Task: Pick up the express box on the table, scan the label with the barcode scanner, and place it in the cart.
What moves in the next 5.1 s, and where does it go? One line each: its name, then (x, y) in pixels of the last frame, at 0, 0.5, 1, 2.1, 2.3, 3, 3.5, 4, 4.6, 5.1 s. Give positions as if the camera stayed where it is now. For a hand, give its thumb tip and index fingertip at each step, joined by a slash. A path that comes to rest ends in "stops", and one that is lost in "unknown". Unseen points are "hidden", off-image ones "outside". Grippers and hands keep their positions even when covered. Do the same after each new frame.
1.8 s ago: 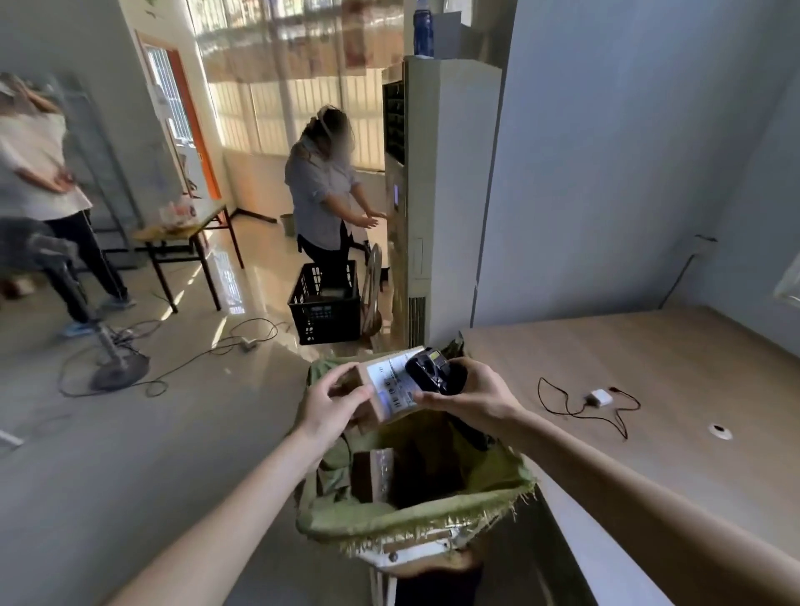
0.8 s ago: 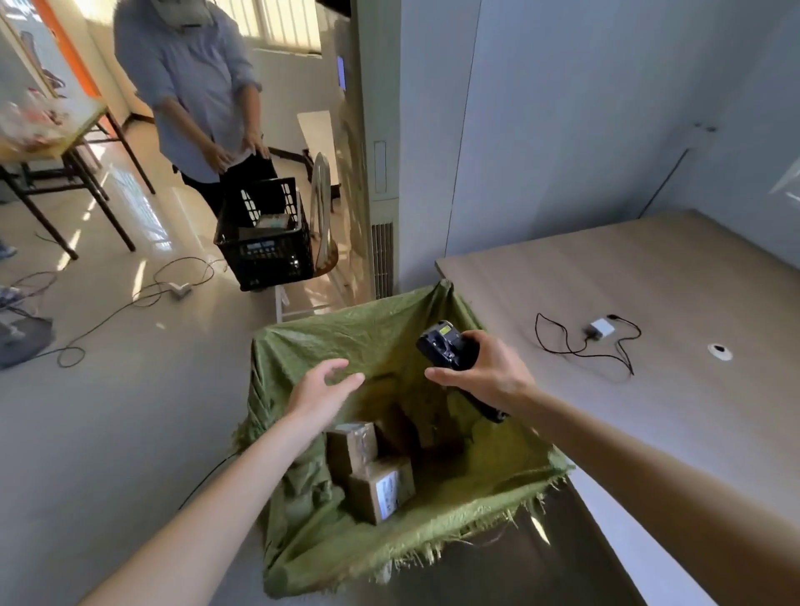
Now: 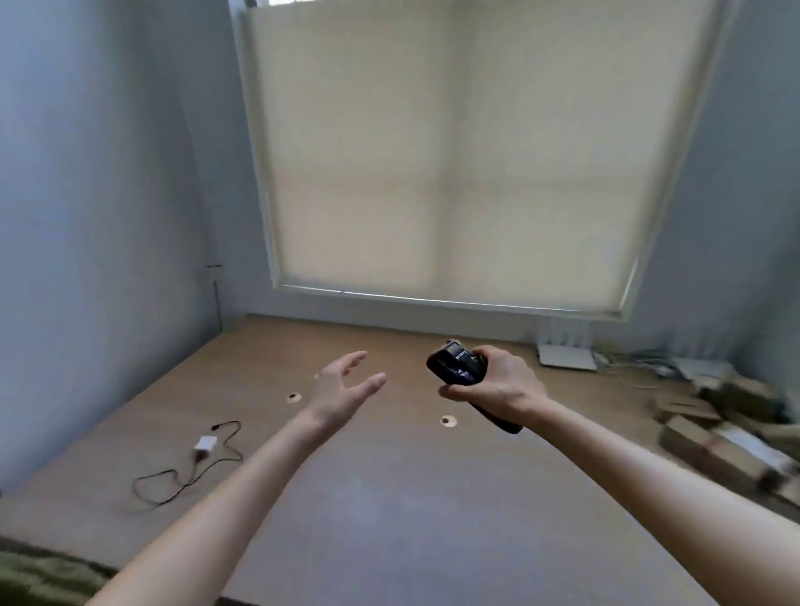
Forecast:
black handheld barcode scanner: (472, 381) outside outside outside outside outside outside outside outside outside
flat cardboard box with yellow tape: hidden outside outside outside outside outside outside outside outside (741, 364)
left hand: (384, 380)/(368, 356) outside outside outside/(795, 444) outside outside outside outside (799, 355)/(785, 338) (726, 350)/(702, 337)
right hand: (439, 392)/(460, 367) outside outside outside outside outside outside outside outside outside

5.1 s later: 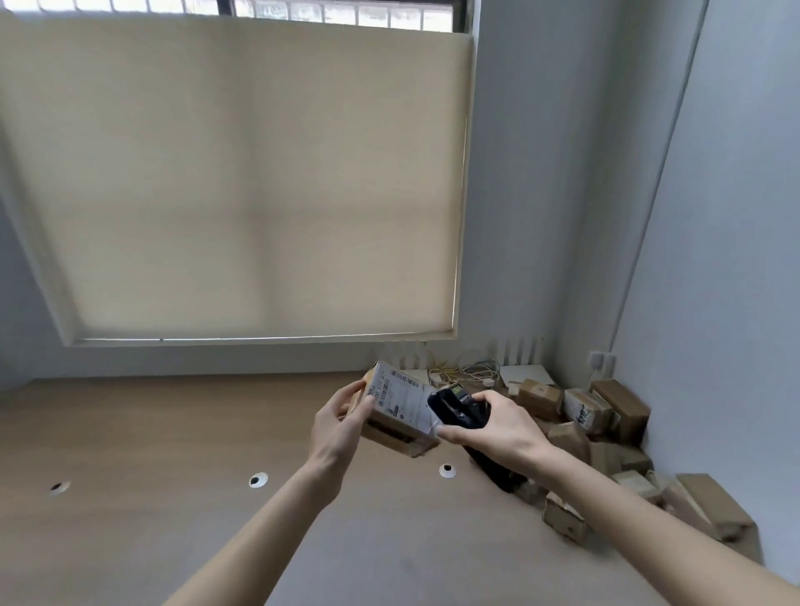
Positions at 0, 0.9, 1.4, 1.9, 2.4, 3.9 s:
black handheld barcode scanner: (472, 429) outside hidden outside outside (517, 460)
flat cardboard box with yellow tape: (400, 410) outside hidden hidden outside hidden
left hand: (375, 400)/(372, 383) outside unknown
right hand: (435, 431)/(463, 404) outside unknown

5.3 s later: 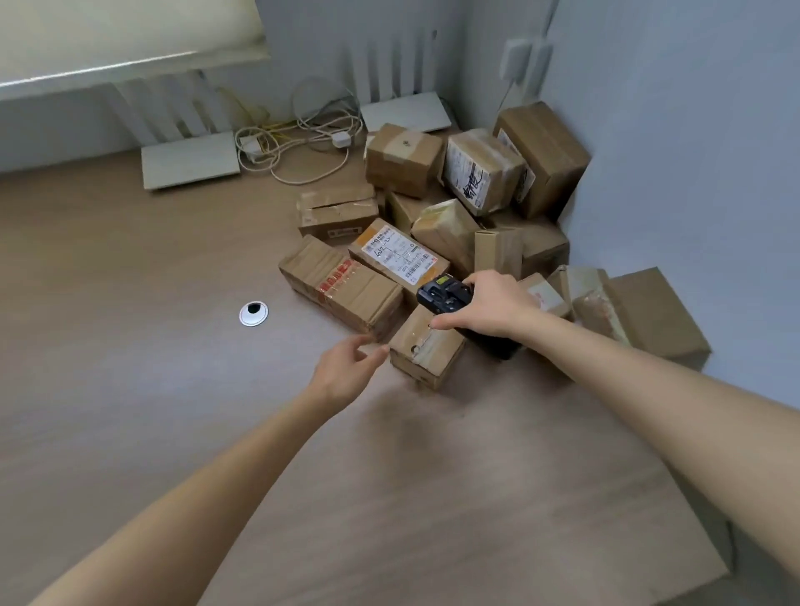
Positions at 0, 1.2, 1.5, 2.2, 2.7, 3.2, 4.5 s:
black handheld barcode scanner: (462, 312) (415, 353) (234, 449) hidden hidden hidden hidden
cardboard box with torn label: (428, 346) (335, 345) (62, 418) hidden hidden hidden hidden
left hand: (387, 343)/(374, 338) (287, 365)/(274, 326) outside unknown
right hand: (424, 323)/(458, 301) (344, 347)/(403, 296) outside/(232, 311) unknown

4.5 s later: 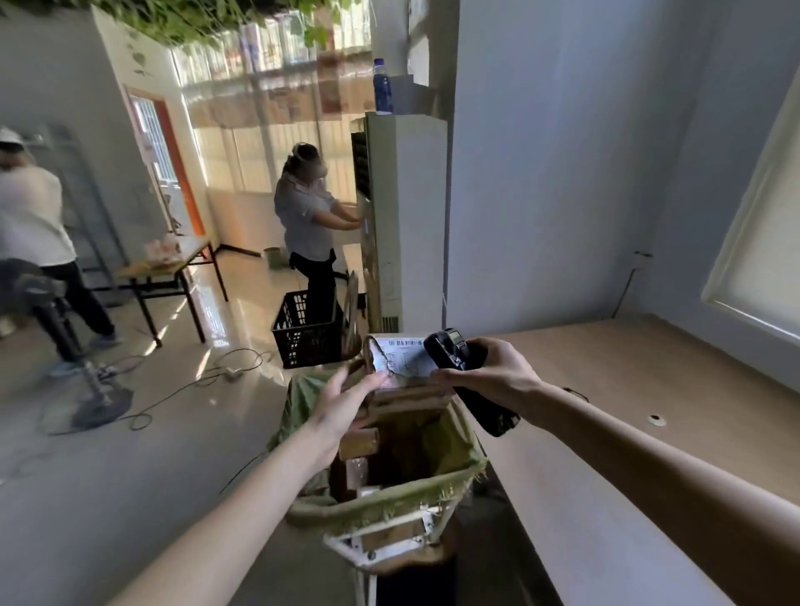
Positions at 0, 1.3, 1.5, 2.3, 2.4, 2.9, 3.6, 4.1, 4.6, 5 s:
black handheld barcode scanner: (468, 379) (447, 390) (482, 359) hidden hidden hidden hidden hidden hidden hidden
cardboard box with torn label: (406, 372) (395, 451) (395, 451) hidden hidden hidden hidden hidden hidden hidden
left hand: (388, 374)/(358, 365) (396, 386)/(392, 379) (438, 346)/(436, 335) unknown
right hand: (432, 378)/(455, 368) (424, 389)/(444, 379) (459, 357)/(481, 346) unknown

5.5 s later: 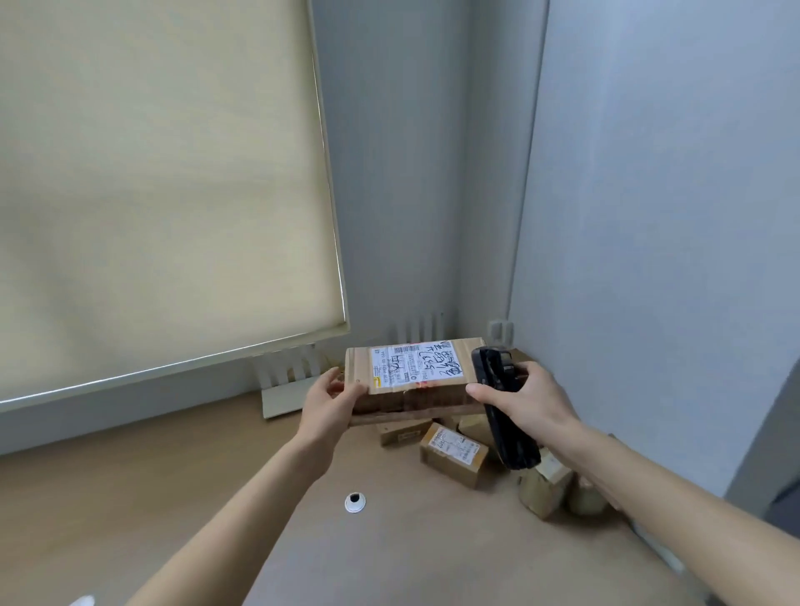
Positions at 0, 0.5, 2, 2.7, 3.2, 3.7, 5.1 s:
black handheld barcode scanner: (504, 406) (556, 423) (379, 459) outside hidden hidden hidden
long cardboard box with red tape: (416, 379) (446, 394) (249, 436) outside hidden hidden hidden
left hand: (368, 385)/(355, 369) (396, 414)/(363, 368) (194, 477)/(150, 432) outside unknown
right hand: (468, 386)/(503, 366) (512, 424)/(538, 380) (328, 497)/(368, 431) outside unknown

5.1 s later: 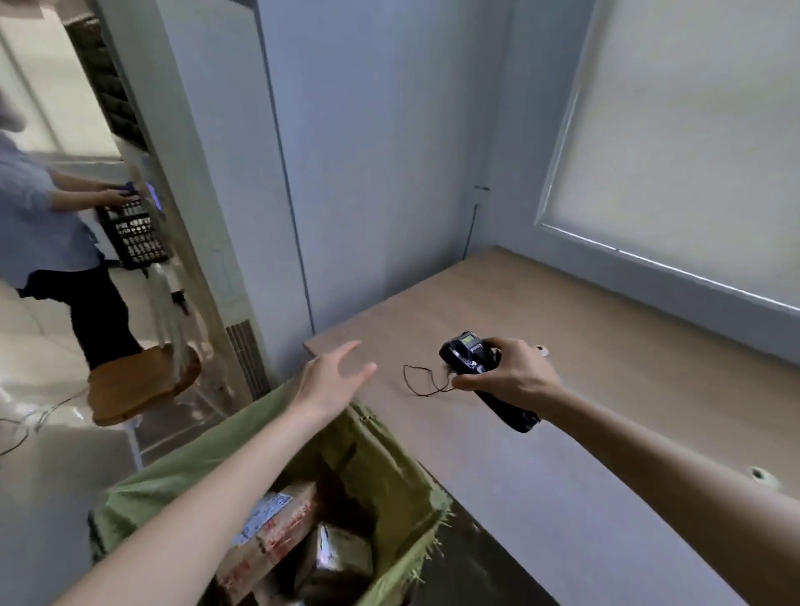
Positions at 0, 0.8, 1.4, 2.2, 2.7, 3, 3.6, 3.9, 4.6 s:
black handheld barcode scanner: (485, 377) hidden hidden outside outside outside outside hidden hidden
left hand: (374, 362)/(359, 339) outside unknown

